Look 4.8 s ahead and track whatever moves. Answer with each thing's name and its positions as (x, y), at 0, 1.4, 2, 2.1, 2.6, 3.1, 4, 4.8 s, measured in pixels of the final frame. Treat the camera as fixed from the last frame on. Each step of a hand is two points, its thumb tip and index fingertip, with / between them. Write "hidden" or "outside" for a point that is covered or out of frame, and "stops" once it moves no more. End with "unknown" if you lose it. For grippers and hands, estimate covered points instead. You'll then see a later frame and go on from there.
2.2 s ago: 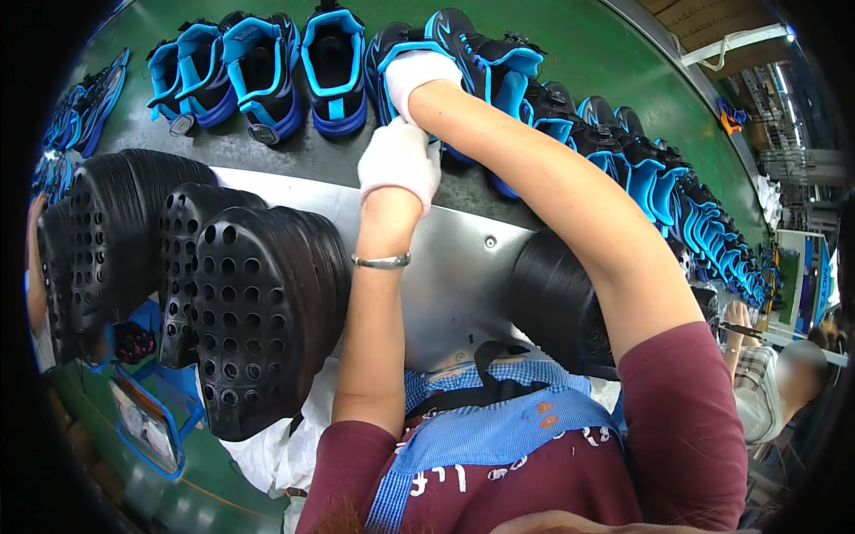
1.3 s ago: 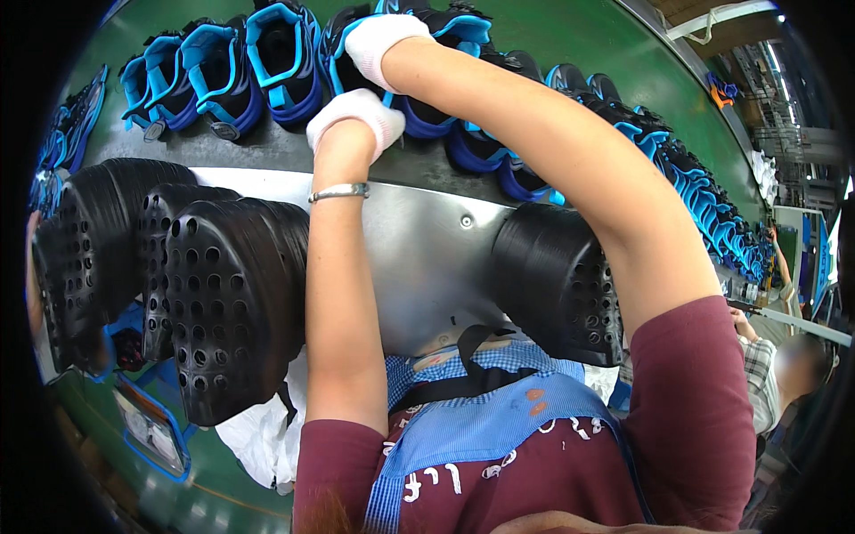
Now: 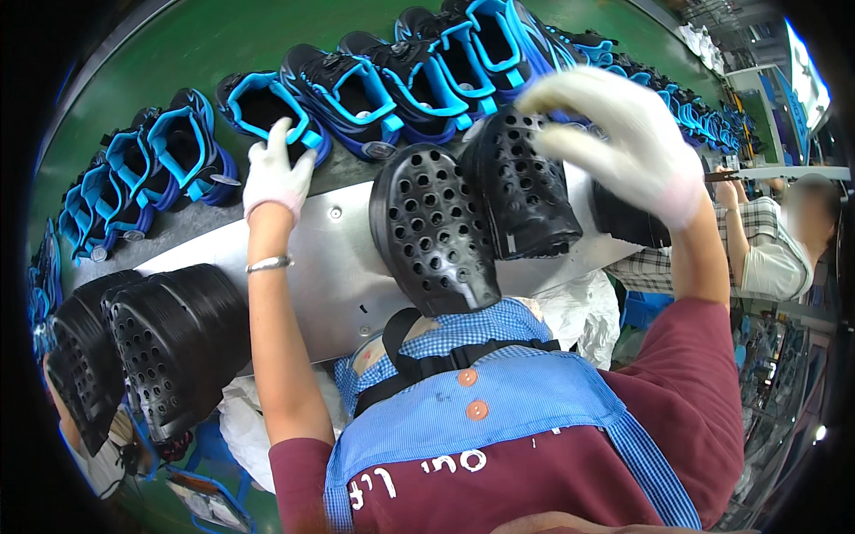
black and blue sneaker: (271, 113) (177, 186) (181, 164) (185, 158) (193, 146) stops
black perforated shoe insert: (525, 180) (296, 198) (268, 129) (260, 126) hidden hidden hidden hidden
black perforated shoe insert: (438, 230) (438, 230) (438, 230) (438, 230) (438, 230) (438, 230) (470, 215) (364, 211)
left hand: (309, 151)/(285, 121) (224, 253)/(247, 196) (262, 192)/(238, 170) (263, 180)/(246, 162) (263, 166)/(261, 177) (266, 161)/(263, 166) (294, 184)/(264, 154) (269, 210)/(304, 132)
right hand: (546, 146)/(536, 106) (336, 285)/(313, 211) (223, 142)/(274, 122) (209, 134)/(256, 114) (225, 140)/(227, 136) (211, 134)/(214, 130) (541, 307)/(529, 241) (467, 302)/(429, 202)

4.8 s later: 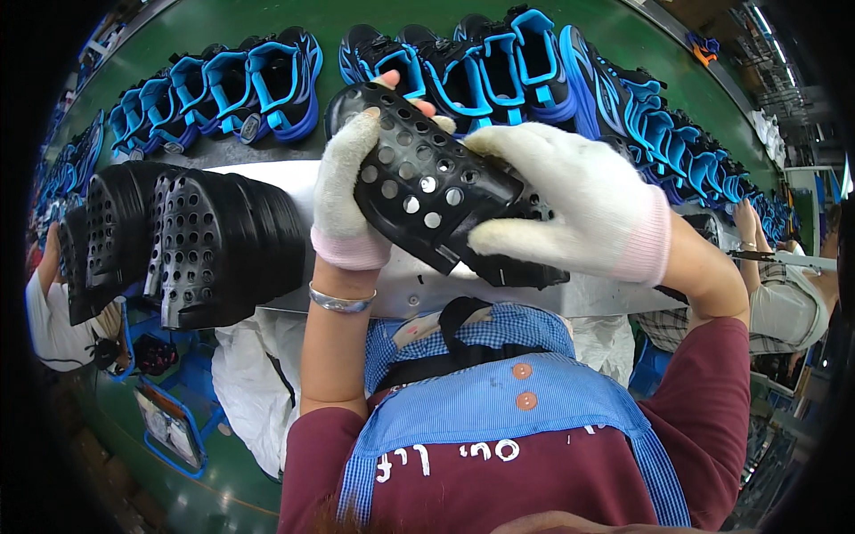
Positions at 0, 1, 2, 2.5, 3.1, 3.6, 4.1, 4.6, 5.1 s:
black and blue sneaker: (381, 64) (379, 79) (368, 67) (359, 65) (361, 49) (333, 65) stops
black and blue sneaker: (452, 80) (452, 80) (452, 80) (452, 80) (452, 80) (452, 80) (452, 80) (452, 80) (408, 71)
black perforated shoe insert: (417, 174) (413, 79) hidden hidden hidden hidden hidden hidden hidden
black perforated shoe insert: (524, 192) (524, 192) (524, 192) (524, 192) (524, 192) (659, 192) (543, 132) (438, 94) (473, 63)
left hand: (364, 109)/(400, 76) (360, 36)/(353, 28) (413, 104)/(398, 96) (404, 100)/(393, 111) (394, 76)/(378, 53) (476, 115)/(472, 95) (507, 66)/(574, 77) (431, 78)/(437, 65) (398, 56)/(388, 33)
right hand: (490, 233)/(481, 149) (420, 56)/(463, 52) (371, 66)/(383, 61) (372, 53)/(377, 51) (652, 204)/(656, 156) (669, 245)/(685, 197) (639, 233)/(651, 145) (501, 128)/(531, 106) (504, 67)/(525, 69)

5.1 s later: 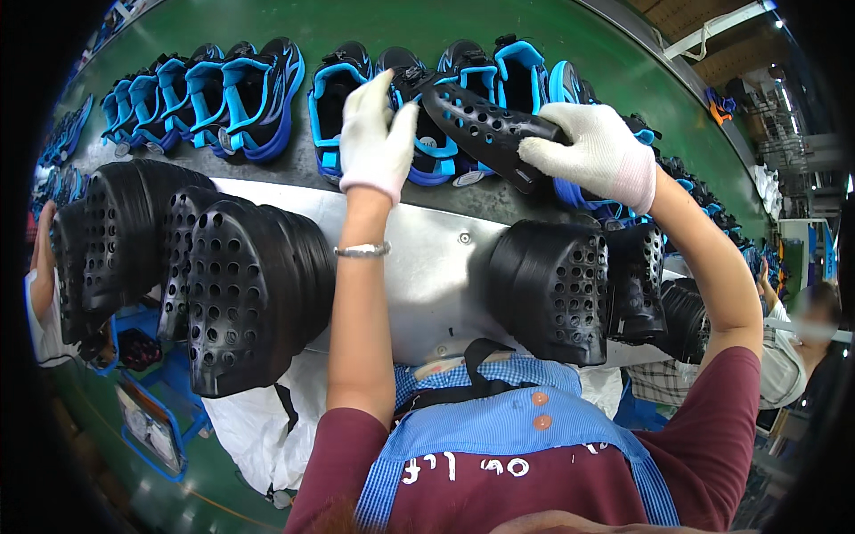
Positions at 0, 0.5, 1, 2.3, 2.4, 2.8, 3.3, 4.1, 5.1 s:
black and blue sneaker: (417, 120) (423, 127) (412, 138) (362, 86) (247, 106) stops
black and blue sneaker: (470, 87) (470, 87) (470, 87) (470, 87) (470, 87) (452, 81) (422, 69) (435, 54) (355, 110)
black and blue sneaker: (521, 77) (521, 77) (521, 77) (521, 77) (521, 77) (498, 86) (469, 72) (470, 74) (410, 88)
black and blue sneaker: (574, 113) (574, 113) (574, 113) (574, 113) (574, 113) (539, 125) (500, 109) (493, 108) (488, 112)
black and blue sneaker: hidden hidden hidden hidden hidden (618, 130) (605, 113) (596, 90) (541, 192)
black perforated shoe insert: (488, 131) (457, 117) hidden hidden hidden hidden hidden hidden hidden
black perforated shoe insert: (577, 296) (577, 296) (577, 296) (577, 296) (577, 296) (577, 296) (577, 296) (577, 296) (466, 280)
left hand: (410, 107)/(401, 78) (420, 70)/(402, 57) (408, 90)/(386, 76) (434, 119)/(418, 95) (484, 124)/(464, 92) (513, 117)/(477, 89) (500, 116)/(465, 85) (508, 116)/(495, 96) (386, 208)/(382, 177)
right hand: (521, 148)/(540, 144) (471, 101)/(507, 116) (411, 120)/(412, 116) (582, 118)/(597, 122) (602, 161)/(612, 155) (582, 191)/(591, 176) (587, 171)/(591, 165) (588, 143)/(592, 136) (489, 371)/(501, 320)

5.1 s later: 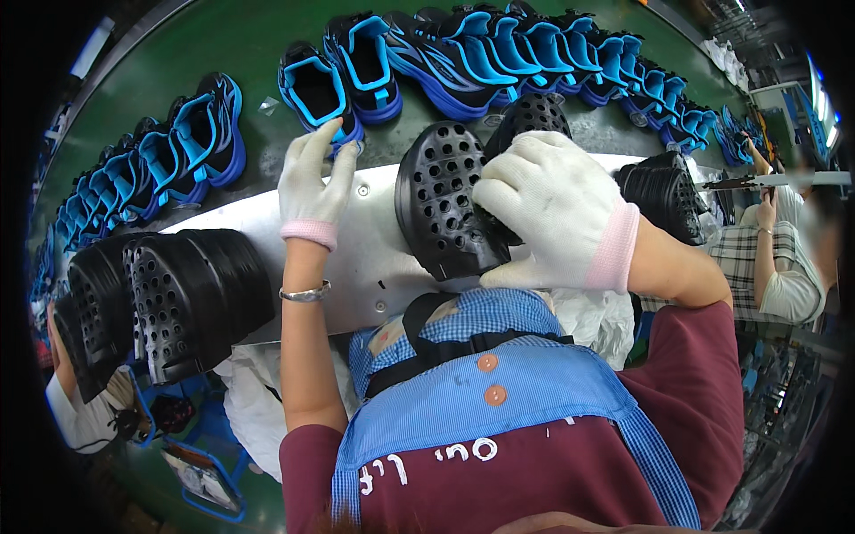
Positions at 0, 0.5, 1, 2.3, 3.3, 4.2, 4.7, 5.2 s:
black and blue sneaker: (318, 96) (318, 96) (318, 96) (289, 102) (281, 93) (240, 127) stops
black perforated shoe insert: (454, 200) (345, 193) (286, 163) hidden hidden hidden hidden hidden
black perforated shoe insert: (534, 120) hidden hidden hidden hidden (566, 156) (597, 150) (542, 130)
left hand: (347, 146)/(336, 121) (245, 161)/(319, 103) (211, 142)/(243, 132) (294, 124)/(289, 118) (306, 121)/(296, 133) (388, 41)/(439, 43) (130, 447)/(628, 511) unknown
right hand: (500, 268)/(490, 198) (410, 291)/(373, 167) (296, 180)/(344, 145) (277, 104)/(278, 102) (263, 96)/(275, 86) (629, 197)/(638, 139) (632, 222)/(642, 146) (551, 262)/(551, 111)

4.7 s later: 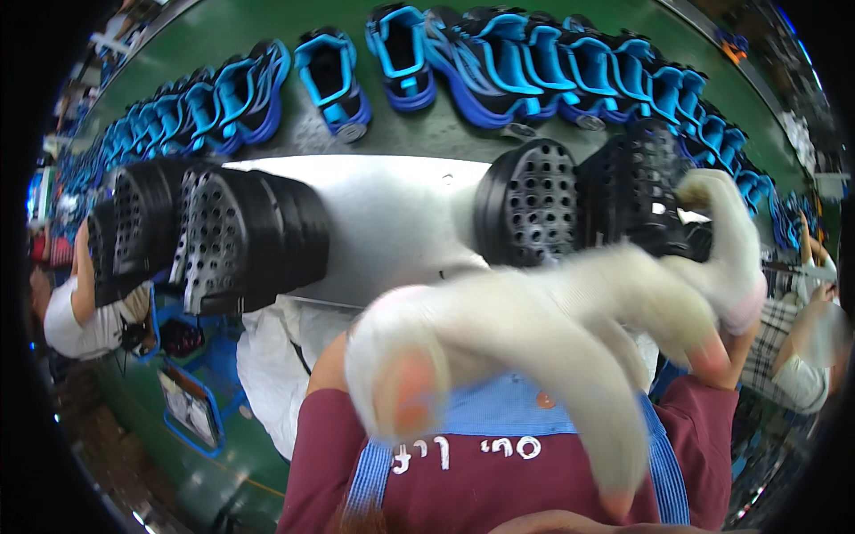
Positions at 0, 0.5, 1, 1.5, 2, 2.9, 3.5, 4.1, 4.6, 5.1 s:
black and blue sneaker: (402, 56) (402, 56) (402, 56) (402, 56) (402, 56) (337, 59) (339, 60) (341, 52) (322, 64) (322, 64)
black and blue sneaker: (478, 73) (478, 73) (478, 73) (478, 73) (478, 73) (478, 73) (478, 73) (406, 59) (409, 41) (487, 38)
black and blue sneaker: (619, 66) (619, 66) (619, 66) (619, 66) (619, 66) (619, 66) (619, 66) (619, 66) (459, 17) (544, 47)
black and blue sneaker: hidden hidden hidden hidden hidden hidden hidden (492, 43) (508, 20) (588, 45)
black perforated shoe insert: (648, 187) (555, 159) (443, 128) (349, 123) (337, 68) hidden hidden hidden hidden hidden
left hand: (345, 278)/(610, 440) (180, 408)/(407, 533) (154, 356)/(286, 412) (297, 85)/(373, 66) (304, 64)/(336, 56) (369, 89)/(359, 88) (369, 84)/(359, 90) (360, 69)/(347, 72) (444, 83)/(426, 65) (516, 93)/(501, 77)
right hand: (660, 254)/(682, 192) (588, 267)/(612, 150) (490, 236)/(486, 104) (396, 173)/(364, 90) (361, 84)/(407, 68) (338, 65)/(349, 62) (343, 53)/(343, 53) (379, 27)/(392, 22) (487, 78)/(478, 61) (572, 90)/(568, 75)

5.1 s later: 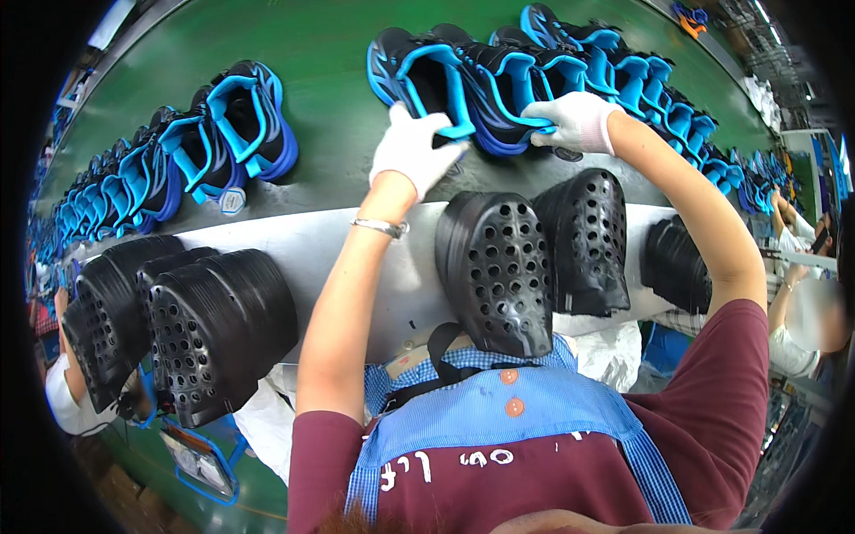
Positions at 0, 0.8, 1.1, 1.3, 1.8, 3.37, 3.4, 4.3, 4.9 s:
black and blue sneaker: (422, 83) (391, 212) (391, 212) (391, 212) (391, 212) (341, 96) (345, 95) (333, 120) (319, 136)
black and blue sneaker: (497, 93) (459, 104) stops
black and blue sneaker: (554, 80) (546, 107) stops
black perforated shoe insert: (510, 274) (508, 275) (497, 272) (424, 247) (378, 167) hidden hidden hidden hidden
black perforated shoe insert: (590, 240) (590, 240) (590, 240) (590, 240) (590, 240) hidden hidden (626, 254) (624, 256)
left hand: (465, 150)/(446, 127) (406, 216)/(379, 179) (362, 270)/(449, 207) (371, 276)/(420, 200) (300, 159)/(331, 142) (410, 147)/(393, 150) (410, 147)/(392, 150) (374, 162)/(351, 129) (439, 207)/(432, 177)
right hand: (533, 138)/(528, 112) (547, 376)/(565, 326) (569, 411)/(576, 354) (515, 394)/(511, 299) (412, 232)/(455, 199) (365, 102)/(360, 94) (364, 101)/(360, 92) (659, 330)/(680, 273) (653, 330)/(674, 273)

